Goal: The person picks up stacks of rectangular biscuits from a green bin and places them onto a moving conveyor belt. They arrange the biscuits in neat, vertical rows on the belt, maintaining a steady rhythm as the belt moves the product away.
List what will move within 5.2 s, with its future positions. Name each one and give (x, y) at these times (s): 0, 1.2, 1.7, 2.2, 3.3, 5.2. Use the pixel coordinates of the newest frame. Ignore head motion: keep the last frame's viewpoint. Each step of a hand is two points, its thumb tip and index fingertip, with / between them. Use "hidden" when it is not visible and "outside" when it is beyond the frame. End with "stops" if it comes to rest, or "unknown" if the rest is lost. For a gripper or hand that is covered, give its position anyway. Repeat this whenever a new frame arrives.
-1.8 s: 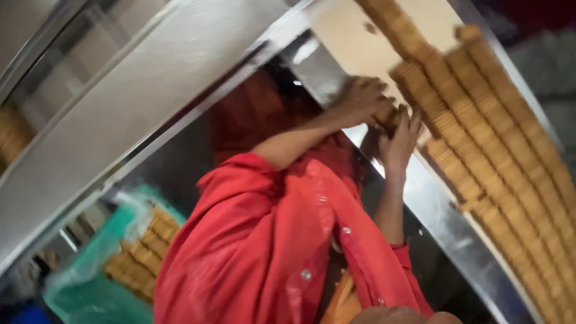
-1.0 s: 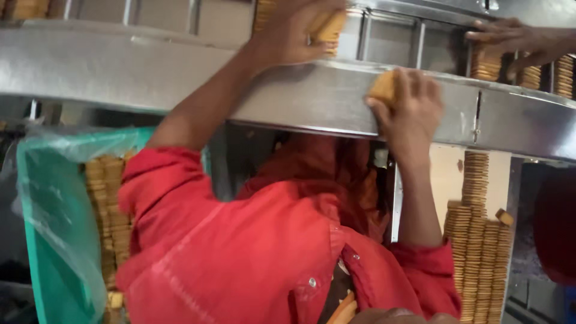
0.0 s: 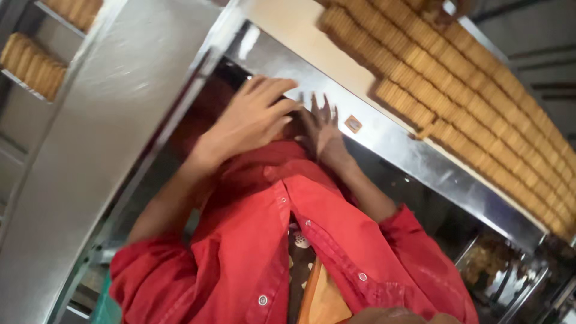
stack of biscuits: hidden (320, 96) (151, 79) (8, 145) hidden hidden
stack of biscuits: hidden (355, 113) (296, 88) (78, 120) hidden hidden
left hand: (283, 122)/(292, 104) (343, 112)/(354, 94) (194, 95)/(176, 68) (33, 147)/(8, 128) (270, 58)/(277, 16) (116, 75)/(100, 50)
right hand: (299, 137)/(306, 100) (347, 126)/(360, 99) (283, 103)/(288, 66) (97, 139)/(50, 101) (308, 73)/(335, 36) (160, 59)/(140, 27)

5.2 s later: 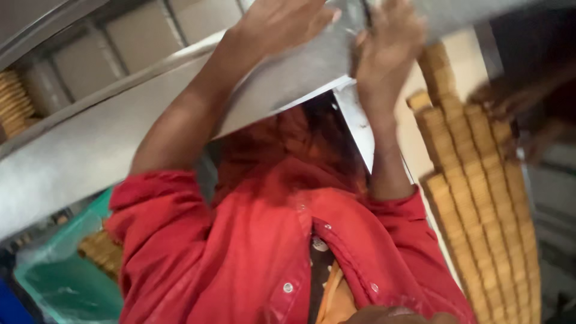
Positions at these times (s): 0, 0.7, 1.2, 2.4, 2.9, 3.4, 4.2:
stack of biscuits: hidden (446, 97) (393, 72) hidden hidden hidden hidden
stack of biscuits: hidden (460, 129) (419, 101) outside hidden hidden hidden
stack of biscuits: hidden hidden hidden hidden hidden (424, 134) (396, 118)
stack of biscuits: hidden hidden hidden hidden hidden (442, 163) (429, 153)
left hand: (339, 28)/(339, 2) (430, 86)/(449, 79) (401, 113)/(432, 88) outside (384, 137)/(423, 106) (405, 122)/(430, 111) (404, 141)/(427, 125)
right hand: (367, 36)/(382, 5) (453, 151)/(470, 140) (401, 113)/(429, 94) outside (357, 152)/(382, 124) (430, 179)/(458, 169) (416, 153)/(433, 138)

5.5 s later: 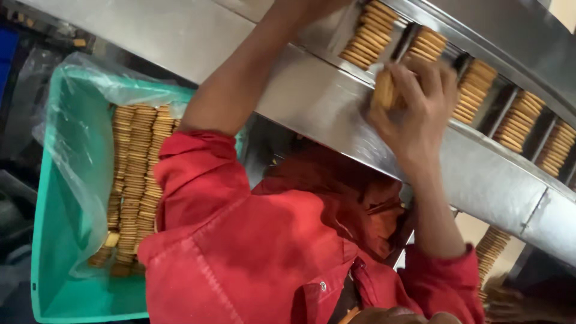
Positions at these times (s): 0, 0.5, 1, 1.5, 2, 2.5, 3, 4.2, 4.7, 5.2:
stack of biscuits: (391, 89) (360, 43) hidden hidden hidden hidden hidden hidden hidden hidden
stack of biscuits: hidden hidden hidden hidden (489, 199) (471, 191) (470, 188) (493, 74) hidden hidden
stack of biscuits: hidden hidden hidden hidden (489, 228) (478, 209) (477, 208) (528, 232) (395, 61) hidden
right hand: (383, 102)/(391, 70) outside (327, 120)/(327, 103) (382, 194)/(404, 175) (474, 249)/(501, 246) (489, 226)/(500, 217) (490, 222)/(502, 219) (507, 227)/(550, 209) (379, 88)/(388, 47) (415, 126)/(441, 101)

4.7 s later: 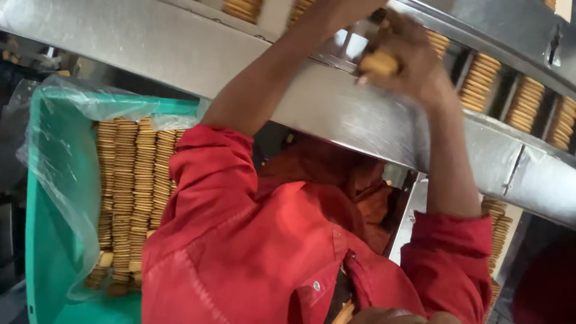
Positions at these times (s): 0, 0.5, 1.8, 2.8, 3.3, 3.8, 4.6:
stack of biscuits: hidden hidden (446, 187) (401, 65) (319, 8) hidden hidden
stack of biscuits: hidden hidden (444, 211) (443, 136) (372, 81) (397, 48) hidden
right hand: (365, 91)/(373, 50) (402, 129)/(427, 104) (433, 233)/(463, 222) (425, 143)/(466, 127) (364, 93)/(384, 56) (423, 116)/(453, 100) (466, 205)/(487, 203)

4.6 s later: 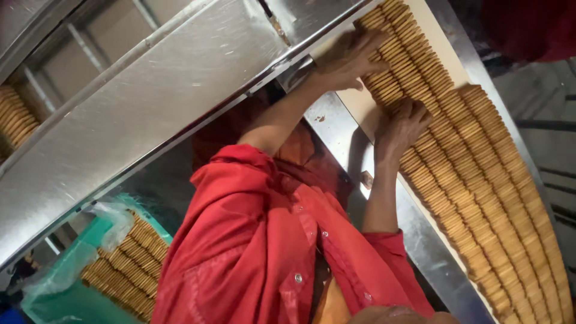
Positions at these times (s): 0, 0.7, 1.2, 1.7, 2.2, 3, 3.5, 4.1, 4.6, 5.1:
stack of biscuits: (376, 75) (336, 80) (304, 52) (202, 42) hidden hidden hidden hidden hidden hidden
stack of biscuits: (393, 98) (365, 98) (383, 81) outside hidden hidden hidden hidden hidden hidden
stack of biscuits: hidden hidden hidden hidden hidden (329, 120) (307, 101) (23, 87) (124, 27) hidden
stack of biscuits: hidden hidden hidden hidden hidden (351, 143) (389, 133) (191, 120) (178, 14) hidden
left hand: (359, 92)/(385, 65) (357, 114)/(371, 82) (317, 62)/(329, 44) (228, 63)/(227, 43) (319, 140)/(343, 118) (316, 125)/(335, 100) (331, 133)/(349, 126) (51, 113)/(11, 72) (165, 67)/(161, 51) (220, 118)/(201, 70)
right hand: (390, 114)/(406, 100) (362, 109)/(371, 87) (362, 100)/(386, 61) outside (279, 148)/(304, 112) (357, 171)/(368, 139) (371, 142)/(398, 120) (194, 142)/(185, 98) (177, 38)/outside (252, 101)/(270, 64)

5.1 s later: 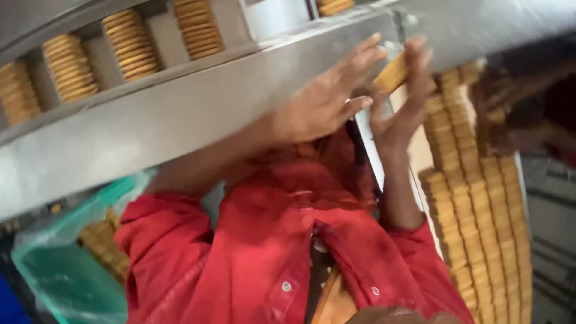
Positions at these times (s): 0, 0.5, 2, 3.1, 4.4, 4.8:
stack of biscuits: hidden (428, 70) (303, 39) hidden hidden hidden
stack of biscuits: hidden (446, 106) (359, 82) hidden hidden hidden
stack of biscuits: hidden hidden hidden (408, 127) (442, 137) (246, 45)
stack of biscuits: hidden hidden hidden (419, 156) (462, 180) (326, 80)
left hand: (362, 101)/(376, 55) (406, 50)/(415, 36) (313, 58)/(315, 25) (368, 135)/(393, 105) (434, 164)/(465, 154) (263, 65)/(259, 22)
right hand: (377, 89)/(421, 58) (454, 118)/(472, 119) (344, 100)/(369, 62) (396, 179)/(434, 164) (449, 170)/(461, 164) (327, 92)/(346, 52)

